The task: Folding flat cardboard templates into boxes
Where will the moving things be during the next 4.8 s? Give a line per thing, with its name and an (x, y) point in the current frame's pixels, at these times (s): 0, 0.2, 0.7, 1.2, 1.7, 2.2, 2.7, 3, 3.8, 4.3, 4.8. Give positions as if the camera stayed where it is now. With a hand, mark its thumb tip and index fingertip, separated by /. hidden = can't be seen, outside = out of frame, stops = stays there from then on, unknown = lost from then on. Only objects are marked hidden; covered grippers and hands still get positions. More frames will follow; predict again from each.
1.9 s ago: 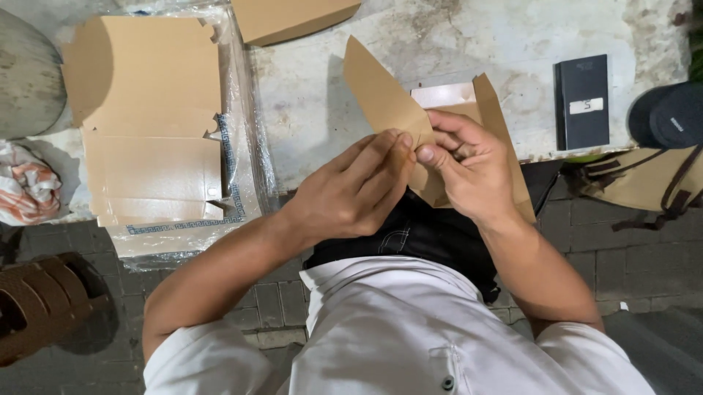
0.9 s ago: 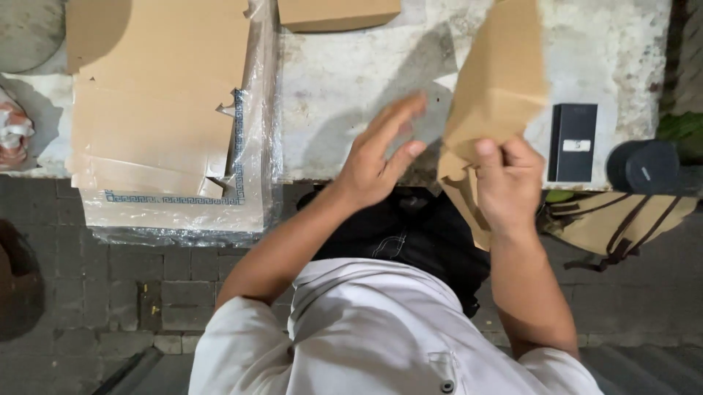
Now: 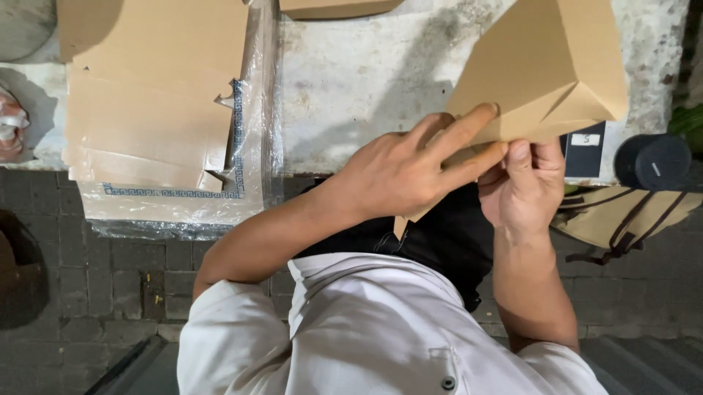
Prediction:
brown cardboard box: (529, 88) (541, 92) (548, 83) (548, 95) (525, 102) (465, 124) (450, 125) (444, 79) (364, 88) (382, 102) (379, 106)
left hand: (445, 143)/(497, 142) (456, 145)/(479, 152) (475, 142)/(471, 137) (474, 139)/(464, 139) (483, 145)/(501, 127) (444, 132)/(451, 80) (360, 96)/(367, 34) (482, 162)/(467, 131) (402, 139)/(413, 122) (426, 145)/(430, 131) (433, 147)/(421, 140)
right hand: (522, 145)/(525, 103) (531, 152)/(536, 112) (501, 150)/(514, 134) (481, 157)/(497, 139) (512, 154)/(501, 164) (471, 164)/(473, 128) (543, 120)/(581, 95) (477, 164)/(505, 110) (431, 153)/(436, 128) (440, 148)/(429, 146) (445, 150)/(445, 147)

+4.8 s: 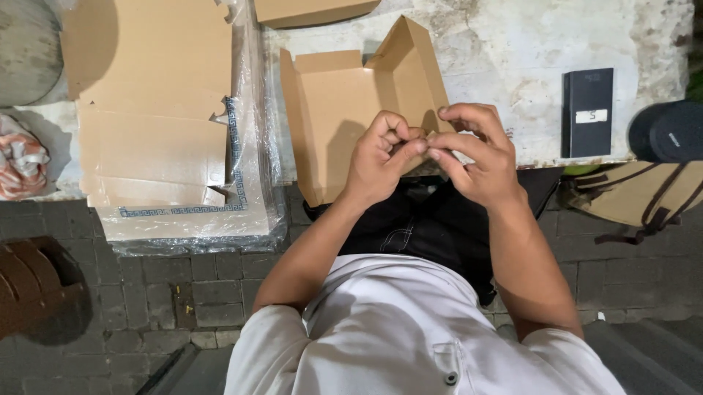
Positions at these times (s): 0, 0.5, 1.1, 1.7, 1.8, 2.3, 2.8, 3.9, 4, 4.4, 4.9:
brown cardboard box: (360, 108) (362, 108) (353, 109) (352, 99) (345, 103) (367, 91) (378, 83) (394, 85) stops
left hand: (421, 142)/(409, 136) (419, 142)/(397, 138) (429, 148)/(404, 146) (429, 138)/(414, 126) (431, 139)/(425, 128) (421, 130)/(417, 131) (389, 128)/(392, 113) (396, 135)/(393, 121) (407, 138)/(400, 125) (412, 141)/(404, 133) (415, 144)/(406, 142)
right hand: (431, 145)/(429, 142) (434, 138)/(452, 121) (442, 140)/(452, 128) (438, 138)/(449, 127) (433, 142)/(446, 114) (456, 119)/(475, 92) (449, 130)/(441, 127) (443, 155)/(433, 153) (441, 150)/(440, 143) (436, 139)/(452, 136) (439, 137)/(454, 138)

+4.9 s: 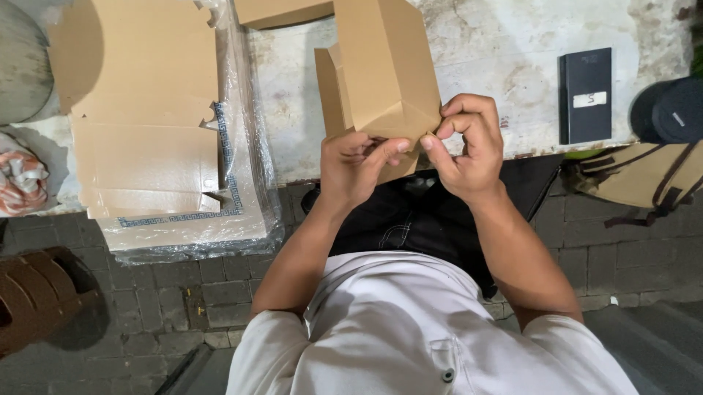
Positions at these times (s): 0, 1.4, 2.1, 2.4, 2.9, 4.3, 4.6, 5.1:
brown cardboard box: (381, 82) (381, 79) (414, 76) (420, 144) (423, 152) (353, 61) (352, 76) (336, 115)
left hand: (403, 142)/(394, 141) (414, 144)/(417, 154) (352, 129)/(329, 77) (354, 94)/(341, 67) (353, 135)/(379, 99) (407, 111)/(401, 115) (414, 114)/(413, 122) (416, 127)/(417, 128)
right hand: (426, 134)/(443, 134) (500, 125)/(434, 95) (490, 126)/(461, 107) (580, 108)/(512, 59) (518, 80)/(506, 75) (437, 109)/(440, 106) (433, 115)/(437, 113) (428, 123)/(431, 110)

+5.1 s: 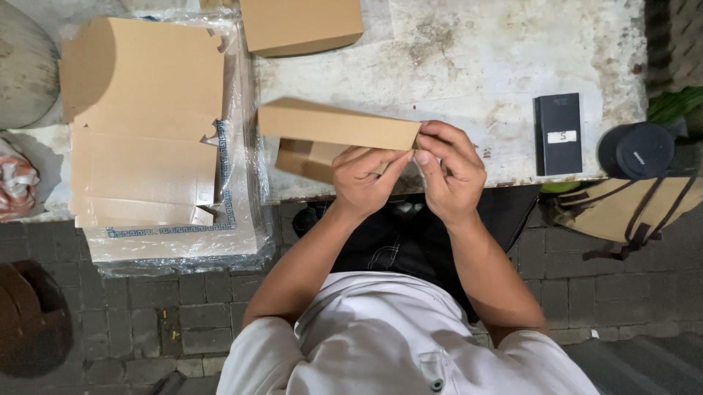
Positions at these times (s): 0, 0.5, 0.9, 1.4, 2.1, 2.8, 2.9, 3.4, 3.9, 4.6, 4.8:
brown cardboard box: (335, 137) (350, 128) (407, 131) (450, 123) (457, 116) (449, 104) (450, 103) (388, 96) (404, 108) (396, 104) (406, 106)
left hand: (408, 151)/(409, 152) (408, 150)/(426, 137) (352, 117)/(302, 84) (412, 153)/(418, 140) (405, 149)/(406, 137) (407, 147)/(414, 140) (407, 148)/(416, 141) (328, 119)/(318, 104) (369, 159)/(364, 145) (391, 172)/(382, 151) (395, 174)/(381, 153)
right hand: (419, 149)/(421, 137) (421, 145)/(439, 118) (479, 129)/(490, 116) (430, 142)/(437, 137) (430, 152)/(424, 157) (417, 152)/(420, 129) (415, 154)/(417, 128) (440, 159)/(485, 123) (394, 177)/(426, 124) (399, 162)/(397, 146) (411, 177)/(426, 140)

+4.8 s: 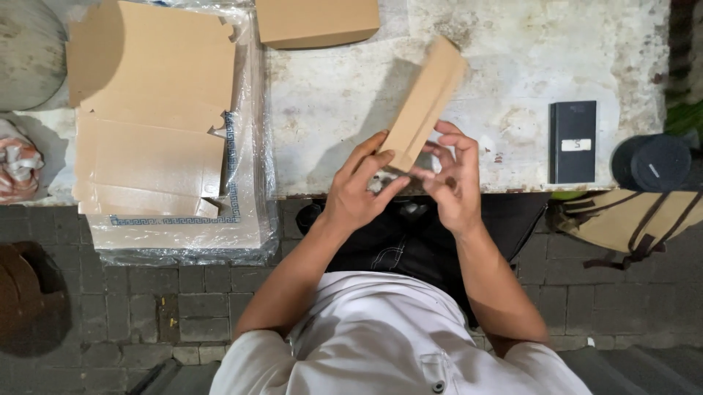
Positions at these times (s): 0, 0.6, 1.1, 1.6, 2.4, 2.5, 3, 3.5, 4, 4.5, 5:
brown cardboard box: (423, 106) outside (306, 7) stops
flat cardboard box template: (152, 110) (152, 110) (145, 127) (154, 108) (332, 92) (428, 114) (427, 131) (448, 123) (443, 116) (443, 99) (465, 107)
left hand: (407, 175)/(394, 153) (243, 45)/(283, 13) (251, 149)/(197, 99) (199, 168)/(205, 174) (407, 223)/(402, 211) (464, 227)/(453, 219) (361, 200)/(322, 169) (377, 200)/(348, 176) (401, 189)/(396, 171) (392, 166)/(397, 138) (404, 150)/(398, 113)
right hand: (423, 179)/(440, 141) (420, 161)/(419, 152) (398, 176)/(393, 173) (391, 181)/(388, 181) (456, 176)/(427, 143) (479, 171)/(444, 168) (481, 205)/(492, 201) (488, 205)/(498, 196) (476, 189)/(475, 178) (456, 190)/(465, 144) (520, 193)/(537, 182)

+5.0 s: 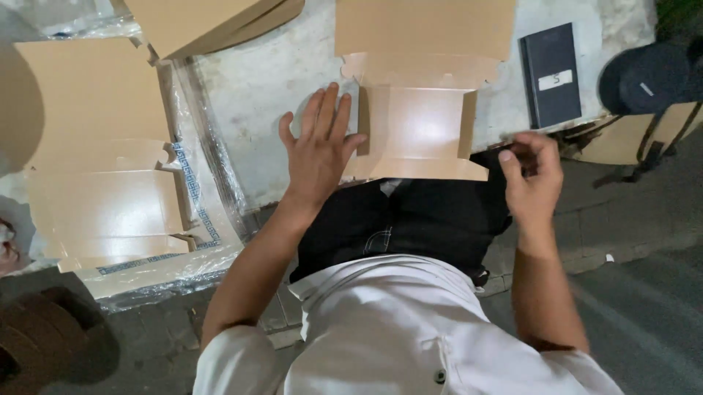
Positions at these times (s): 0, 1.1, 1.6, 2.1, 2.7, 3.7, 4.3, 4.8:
flat cardboard box template: (421, 71) (410, 51) (412, 49) (413, 60) (414, 45) (426, 43) (410, 88) (411, 60)
left hand: (367, 133)/(348, 97) (368, 157)/(370, 149) (369, 160)/(379, 152) (364, 165)/(355, 154) (367, 109)/(351, 116) (350, 117)/(324, 62) (382, 184)/(369, 181) (362, 107)/(335, 88)
right hand: (501, 150)/(518, 135) (442, 166)/(440, 143) (446, 161)/(447, 141) (455, 156)/(459, 153) (459, 112)/(468, 119) (488, 136)/(512, 100) (465, 141)/(460, 124) (463, 93)/(493, 77)

